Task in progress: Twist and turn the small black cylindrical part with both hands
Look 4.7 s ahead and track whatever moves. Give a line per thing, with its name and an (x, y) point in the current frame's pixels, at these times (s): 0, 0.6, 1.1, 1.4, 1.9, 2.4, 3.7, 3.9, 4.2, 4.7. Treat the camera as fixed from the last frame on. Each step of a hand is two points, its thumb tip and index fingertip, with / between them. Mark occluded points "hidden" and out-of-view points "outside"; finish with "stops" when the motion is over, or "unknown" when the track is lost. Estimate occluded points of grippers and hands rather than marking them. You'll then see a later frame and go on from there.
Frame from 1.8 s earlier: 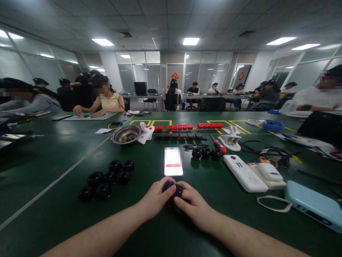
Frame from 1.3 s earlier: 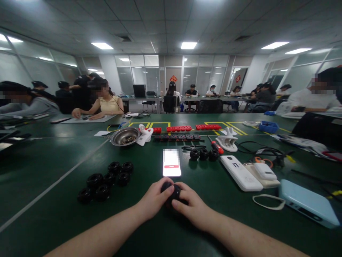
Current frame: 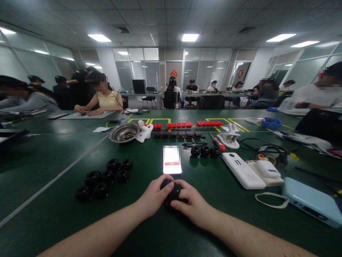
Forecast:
right hand: (169, 204)/(166, 206) (175, 192)/(167, 202) (178, 190)/(167, 203) (173, 197)/(167, 205) (177, 191)/(168, 204) (170, 208)/(166, 202) (169, 206)/(167, 205) (171, 203)/(167, 205) (173, 196)/(166, 203) (174, 198)/(167, 205)

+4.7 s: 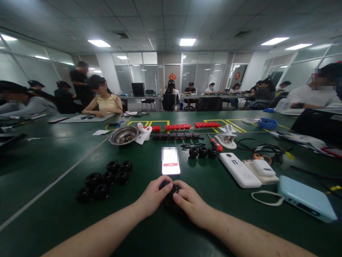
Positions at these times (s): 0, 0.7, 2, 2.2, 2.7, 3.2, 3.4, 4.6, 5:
black cylindrical part: (169, 193) (170, 194) (170, 191) (170, 192) (169, 191) (169, 190) (170, 191) (168, 187) (169, 183)
left hand: (173, 184)/(174, 186) (174, 185)/(174, 187) (174, 185)/(174, 186) (175, 187)/(175, 186) (174, 185)/(174, 186) (174, 186)/(173, 185) (173, 184)/(174, 185) (171, 183)/(171, 180) (174, 187)/(170, 175)
right hand: (172, 196)/(165, 204) (171, 201)/(166, 206) (170, 200)/(168, 208) (172, 194)/(168, 207) (169, 200)/(166, 206) (169, 198)/(167, 206) (169, 203)/(166, 204) (173, 193)/(171, 186) (177, 185)/(175, 179)

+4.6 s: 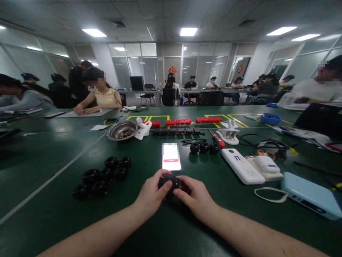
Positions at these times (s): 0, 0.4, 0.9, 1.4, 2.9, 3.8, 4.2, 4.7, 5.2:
left hand: (172, 180)/(172, 176) (176, 184)/(172, 171) (172, 176)/(171, 173) (172, 176)/(171, 168) (170, 174)/(169, 168) (170, 175)/(171, 170) (172, 176)/(172, 169) (176, 187)/(170, 167) (174, 180)/(171, 167)
right hand: (175, 190)/(172, 182) (179, 181)/(176, 176) (174, 193)/(173, 170) (175, 190)/(173, 176) (175, 191)/(172, 174) (175, 191)/(172, 171) (175, 187)/(175, 179) (180, 179)/(178, 185) (177, 184)/(175, 174)

